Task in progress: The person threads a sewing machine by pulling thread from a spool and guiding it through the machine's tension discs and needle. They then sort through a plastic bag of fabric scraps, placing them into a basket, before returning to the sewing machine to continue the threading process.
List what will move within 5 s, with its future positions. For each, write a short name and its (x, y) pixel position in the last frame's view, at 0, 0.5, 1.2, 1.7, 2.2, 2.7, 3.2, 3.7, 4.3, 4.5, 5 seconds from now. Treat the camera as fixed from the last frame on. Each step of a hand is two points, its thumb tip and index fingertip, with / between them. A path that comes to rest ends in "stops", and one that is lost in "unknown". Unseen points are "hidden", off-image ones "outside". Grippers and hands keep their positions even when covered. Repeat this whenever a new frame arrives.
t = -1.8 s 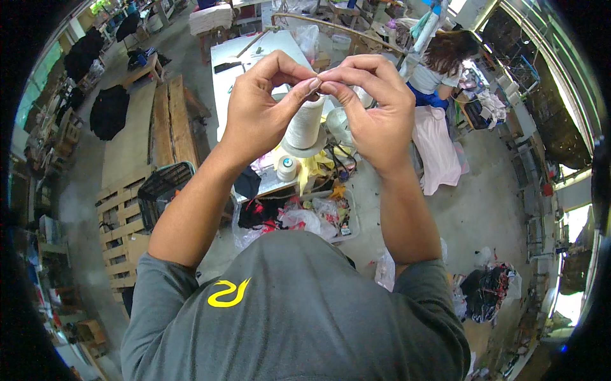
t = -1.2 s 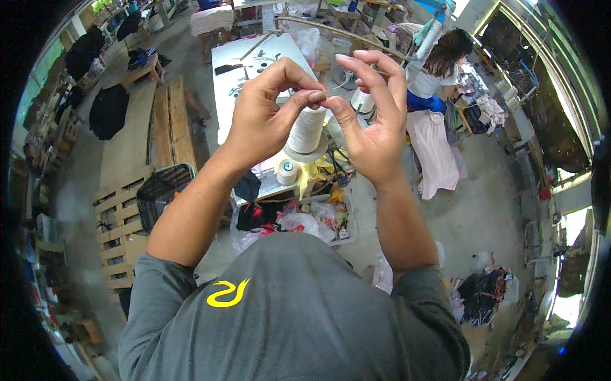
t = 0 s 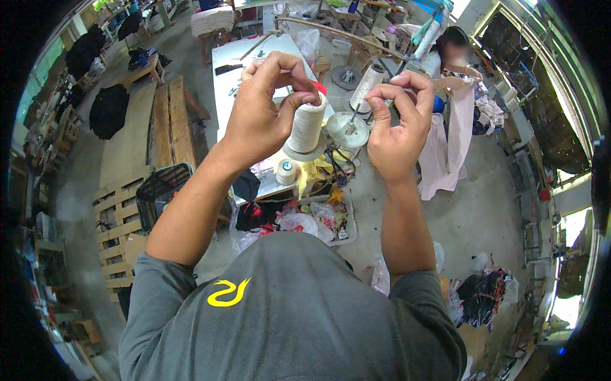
cream thread spool with teal core: (285, 170) (285, 170) (289, 175) (229, 266) (303, 246) (385, 93) (368, 116) (386, 119) stops
left hand: (301, 95)/(303, 74) (246, 138)/(236, 103) (271, 234)/(262, 220) (235, 240)/(260, 228) (312, 240)/(294, 197) (372, 107)/(349, 75) (349, 130)/(330, 108) (368, 138)/(363, 137) (389, 165)/(386, 163) (377, 135)/(374, 133) (383, 148)/(378, 142)
right hand: (372, 97)/(373, 95) (385, 144)/(393, 126) (284, 186)/(287, 163) (269, 234)/(257, 218) (355, 190)/(349, 188) (403, 115)/(399, 119) (395, 125)/(392, 127) (393, 126)/(390, 131) (344, 97)/(344, 88) (370, 97)/(364, 92) (399, 121)/(390, 119)

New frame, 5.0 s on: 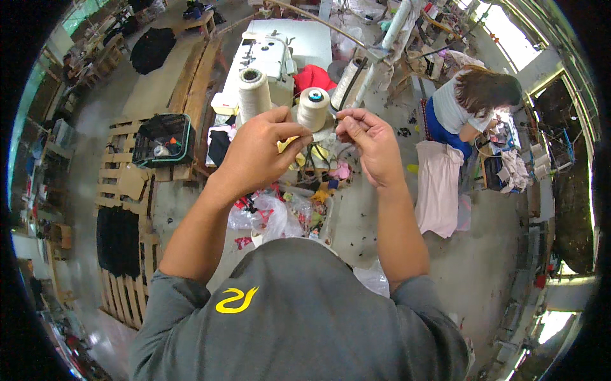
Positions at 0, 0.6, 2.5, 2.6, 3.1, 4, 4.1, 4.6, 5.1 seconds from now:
left hand: (304, 141)/(304, 134) (306, 155)/(307, 149) (325, 135)/(331, 120) (306, 135)/(318, 123) (255, 110)/(259, 104) (276, 134)/(280, 119) (282, 140)/(284, 123) (301, 128)/(300, 121) (309, 116)/(312, 108)
right hand: (348, 119)/(339, 116) (344, 139)/(319, 141) (335, 97)/(331, 93) (320, 97)/(313, 95) (297, 103)/(290, 89) (290, 145)/(288, 137) (301, 144)/(299, 136) (340, 119)/(318, 106) (322, 113)/(318, 98)

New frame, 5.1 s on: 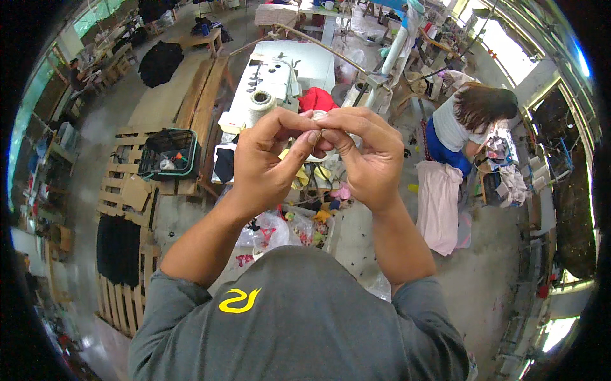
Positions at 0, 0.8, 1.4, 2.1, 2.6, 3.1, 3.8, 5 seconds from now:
cream thread spool with blue core: (166, 164) (166, 164) (166, 164) (166, 164) (166, 164) (166, 164) hidden (241, 224)
clear plastic wrapper bag: (166, 164) (166, 164) (166, 164) (166, 164) (166, 164) (166, 164) hidden (247, 229)
left hand: (314, 137)/(317, 129) (316, 134)/(314, 126) (316, 143)/(321, 108) (284, 136)/(294, 132) (251, 192)/(239, 186) (270, 201)/(257, 200) (173, 160)/(167, 155) (205, 225)/(219, 208)
right hand: (326, 134)/(323, 121) (334, 137)/(333, 102) (344, 127)/(346, 113) (371, 141)/(373, 126) (402, 195)/(401, 187) (411, 250)/(409, 246) (388, 314)/(389, 306) (245, 223)/(243, 217)

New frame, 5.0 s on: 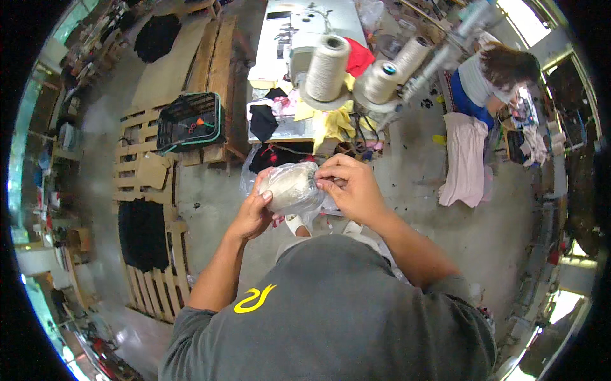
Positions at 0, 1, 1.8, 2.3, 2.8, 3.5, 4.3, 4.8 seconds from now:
cream thread spool with blue core: (290, 187) (284, 192) (325, 196) (318, 190) (333, 206) (404, 227) (475, 246) (485, 216)
clear plastic wrapper bag: (297, 190) (367, 192) (322, 213) (294, 186) (321, 178) (355, 231) (332, 180) (349, 180)
left hand: (268, 194)/(276, 172) (315, 207)/(303, 187) (318, 174)/(311, 181) (229, 121)/(255, 136) (289, 208)/(293, 197) (260, 195)/(261, 203) (300, 214)/(301, 217) (305, 211)/(306, 215)
right hand: (320, 186)/(318, 179) (438, 171)/(433, 165) (355, 184)/(317, 187) (333, 183)/(301, 178) (350, 209)/(331, 196) (380, 259)/(363, 249) (479, 250)/(471, 246) (489, 220)/(480, 215)

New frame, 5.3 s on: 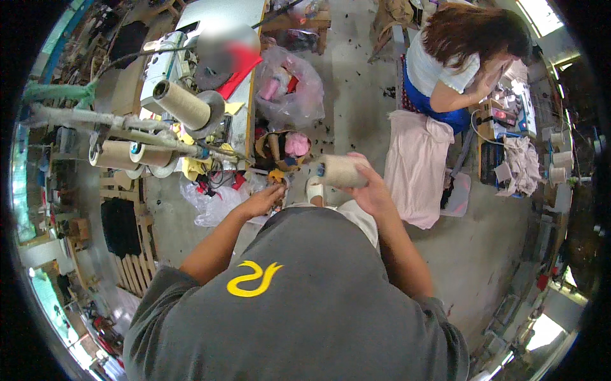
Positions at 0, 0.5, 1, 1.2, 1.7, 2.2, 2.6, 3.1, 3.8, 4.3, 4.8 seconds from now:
cream thread spool with blue core: (342, 171) (311, 101) (273, 80) (266, 98) (250, 137) (242, 95) (190, 25) (176, 56) (205, 67) (198, 57) (198, 57)
left hand: (281, 196)/(282, 190) (311, 110)/(290, 97) (272, 89)/(250, 81) (264, 109)/(249, 94) (239, 151)/(242, 119) (258, 90)/(229, 81) (214, 27)/(168, 24) (199, 52)/(161, 56) (220, 68)/(187, 65) (243, 64)/(222, 47) (231, 63)/(226, 63)
right hand: (360, 167)/(350, 157) (319, 92)/(311, 87) (299, 99)/(287, 61) (294, 115)/(283, 81) (253, 111)/(241, 104) (245, 44)/(245, 49) outside (182, 20)/(185, 24) (209, 35)/(211, 40) (232, 49)/(232, 54) (228, 43)/(226, 45)

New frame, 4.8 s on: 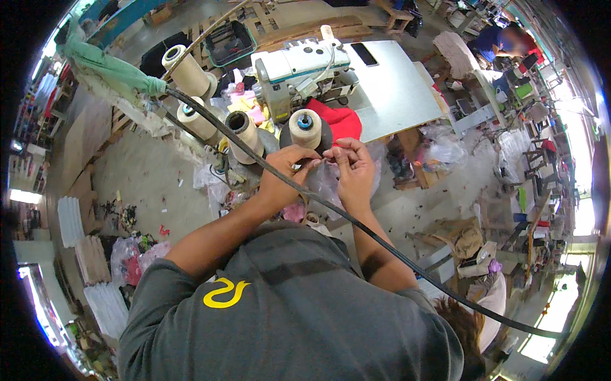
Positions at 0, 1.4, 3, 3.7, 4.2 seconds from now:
left hand: (315, 163)/(314, 156) (314, 162)/(315, 158) (315, 146)/(311, 143) (313, 151)/(312, 151) (315, 155)/(312, 162)
right hand: (337, 148)/(337, 142) (321, 169)/(321, 166) (332, 145)/(334, 140) (322, 143)/(316, 131) (325, 137)/(325, 135)

